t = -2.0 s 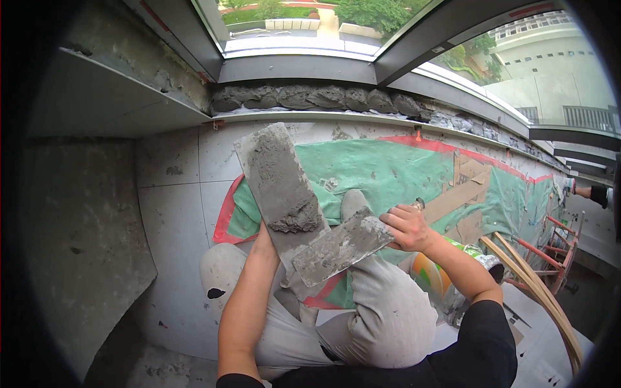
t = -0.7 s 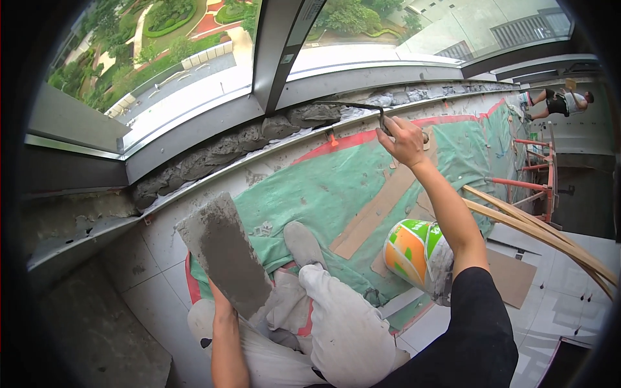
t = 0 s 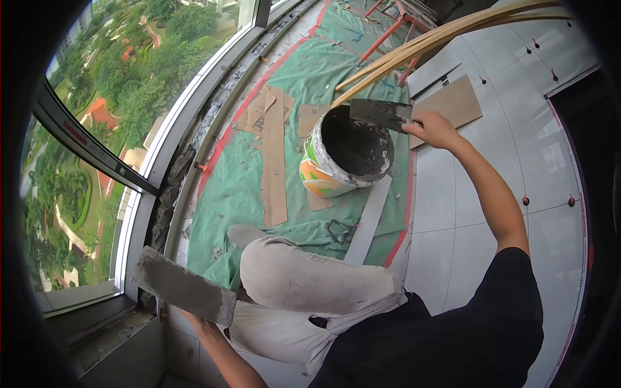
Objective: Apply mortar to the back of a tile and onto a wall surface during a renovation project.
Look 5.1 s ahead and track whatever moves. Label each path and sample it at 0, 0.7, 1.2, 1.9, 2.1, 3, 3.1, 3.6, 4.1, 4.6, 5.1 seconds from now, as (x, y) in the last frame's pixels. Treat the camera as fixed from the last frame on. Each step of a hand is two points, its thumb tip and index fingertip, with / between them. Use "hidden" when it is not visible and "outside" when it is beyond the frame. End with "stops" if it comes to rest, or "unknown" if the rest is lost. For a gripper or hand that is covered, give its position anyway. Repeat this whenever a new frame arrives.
flat steel float with black handle: (186, 287) (219, 208) (260, 174) (269, 182) stops
wooden-handled trowel: (386, 115) (408, 207) (388, 215) (391, 203) (399, 155) (374, 147) (373, 161) (381, 171) stops
long narrow tile: (369, 220) (369, 220) (369, 220) (369, 220) (369, 220) (369, 220) (369, 220) (369, 220) (378, 206) (434, 169) outside
left hand: (180, 286)/(186, 278) (226, 214)/(218, 221) (267, 185)/(258, 187) (231, 277)/(229, 279) (215, 295)/(215, 298) (268, 343)/(269, 344) (264, 340)/(265, 342) (279, 349)/(272, 349) (278, 340)/(271, 339) (292, 335)/(284, 333) (488, 153)/(430, 123)
right hand: (401, 126)/(413, 129) (428, 210)/(431, 227) (412, 228)/(408, 242) (411, 217)/(418, 231) (416, 168)/(426, 172) (391, 167)/(392, 166) (393, 176)/(391, 176) (362, 260)/(364, 265) (354, 245)/(361, 256) (411, 241)/(416, 254) (493, 199)/(502, 209)

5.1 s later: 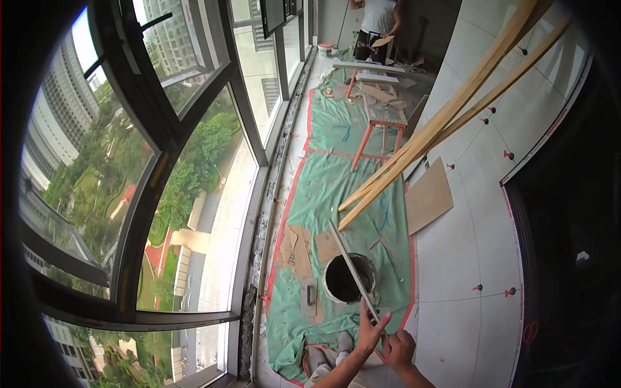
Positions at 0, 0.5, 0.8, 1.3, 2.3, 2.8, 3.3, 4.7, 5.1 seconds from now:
wooden-handled trowel: (369, 292) (369, 292) (369, 292) (369, 292) (369, 292) (369, 292) (365, 291) (349, 260) (359, 262)
long narrow tile: (353, 272) (263, 263) (230, 277) (209, 233) (114, 293) (188, 231) (319, 303) (305, 318) (311, 312)
left hand: (387, 318)/(364, 301) (324, 306)/(306, 280) (308, 347)/(285, 288) (318, 364)/(296, 247) outside/(189, 317) (266, 335)/(244, 286) (326, 344)/(330, 342) (298, 339)/(311, 342) (304, 336)/(315, 341)
right hand: (384, 339)/(390, 342) (346, 362)/(355, 343) (346, 368)/(365, 344) (349, 358)/(368, 312) (321, 310)/(308, 322) (350, 330)/(356, 338) (369, 304)/(372, 300) (354, 277)/(360, 280) (364, 275)/(366, 277)

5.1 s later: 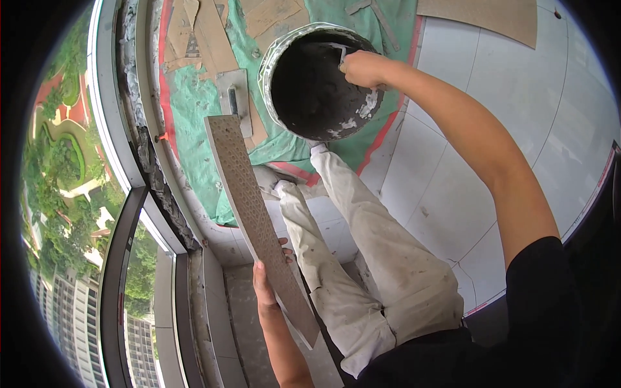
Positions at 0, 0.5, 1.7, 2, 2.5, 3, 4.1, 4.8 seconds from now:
wooden-handled trowel: (337, 51) (316, 62) (315, 113) (326, 112) (361, 135) (346, 227) (360, 161) (376, 182)
long narrow tile: (256, 229) (256, 228) (257, 221) (267, 220) (294, 226) (288, 215) (298, 245) (295, 230)
left hand: (257, 264)/(271, 241) (261, 263)/(274, 241) (256, 266)/(278, 240) (250, 259)/(285, 232) (275, 252)/(312, 228) (278, 252)/(307, 236) (278, 269)/(313, 244) (281, 276)/(315, 253)
right hand: (347, 83)/(349, 86) (337, 89)/(339, 91) (309, 131)/(318, 130) (323, 137)/(336, 145) (367, 155)/(362, 171) (305, 246)/(309, 246) (372, 175)/(376, 167) (381, 187)/(387, 200)

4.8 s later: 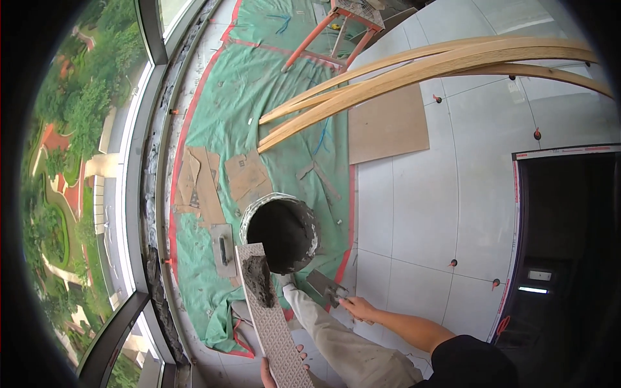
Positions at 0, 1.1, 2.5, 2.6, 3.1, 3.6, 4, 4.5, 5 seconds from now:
wooden-handled trowel: (328, 289) (284, 251) (285, 245) (280, 248) (278, 242) (283, 242) (279, 240) (286, 277) (264, 223)
long narrow tile: (272, 325) (281, 330) (272, 333) (267, 335) (269, 327) (269, 330) (274, 333) (278, 338) (286, 340)
left hand: (261, 356)/(289, 345) (267, 351)/(296, 339) (251, 320)/(277, 311) (249, 321)/(275, 312) (252, 318)/(276, 310) (253, 329)/(278, 318) (260, 342)/(284, 331) (266, 341)/(289, 331) (275, 348)/(297, 339)
right hand: (338, 296)/(346, 307) (301, 263)/(309, 271) (319, 248)/(323, 238) (312, 248)/(318, 239) (304, 243)/(310, 235) (312, 243)/(320, 247) (304, 243)/(311, 243) (319, 267)/(322, 260) (292, 237)/(303, 233)

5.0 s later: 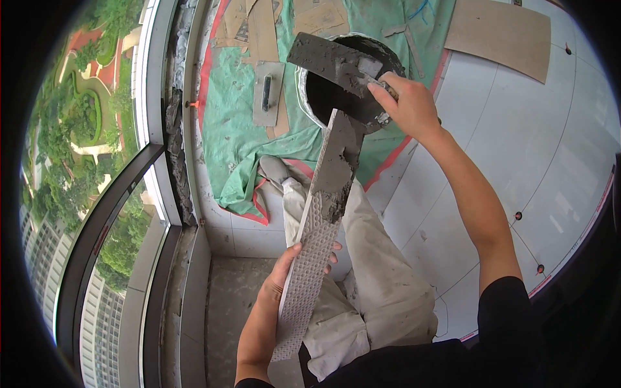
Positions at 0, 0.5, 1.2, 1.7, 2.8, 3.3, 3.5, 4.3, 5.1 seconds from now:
wooden-handled trowel: (338, 64) (386, 128) (347, 121) (345, 180) (355, 254) (331, 169) (360, 130) (381, 211) (264, 251)
long narrow tile: (317, 233) (306, 222) (309, 224) (313, 227) (307, 240) (304, 238) (308, 236) (313, 242) (307, 238)
left hand: (301, 243)/(331, 233) (284, 211)/(320, 203) (286, 269)/(320, 245) (289, 266)/(321, 244) (284, 293)/(315, 262) (281, 291)/(310, 261) (283, 288)/(313, 260) (287, 290)/(321, 270) (290, 304)/(321, 276)
right hand: (374, 93)/(389, 94) (395, 152)/(401, 161) (377, 116)/(392, 133) (382, 175)/(395, 190) (386, 271)/(392, 268) (362, 194)/(370, 191) (378, 156)/(384, 162) (402, 233)/(405, 234) (302, 257)/(318, 257)

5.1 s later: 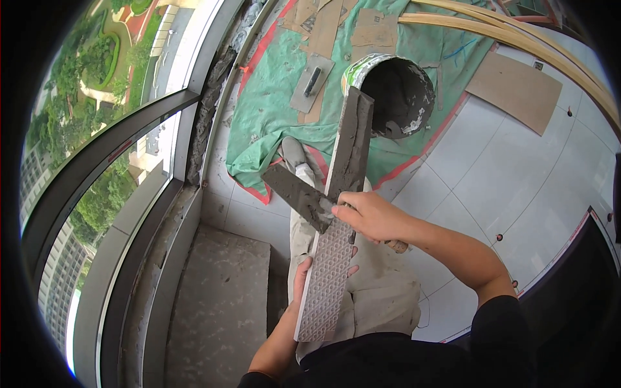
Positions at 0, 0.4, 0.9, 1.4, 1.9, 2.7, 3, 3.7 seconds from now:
wooden-handled trowel: (304, 199) (343, 214) (393, 148) (376, 154) (375, 190) (369, 279) (339, 259) (329, 267)
long narrow tile: (340, 199) (335, 230) (334, 212) (333, 209) (331, 213) (328, 220) stops
left hand: (312, 256)/(339, 239) (310, 260)/(336, 246) (293, 273)/(324, 250) (295, 277)/(320, 253) unknown
right hand: (340, 208)/(349, 214) (373, 235)/(386, 232) (415, 165)/(416, 177) (403, 160)/(409, 171) (407, 203)/(416, 198) (397, 292)/(407, 289) (378, 274)/(388, 271) (372, 284)/(376, 280)

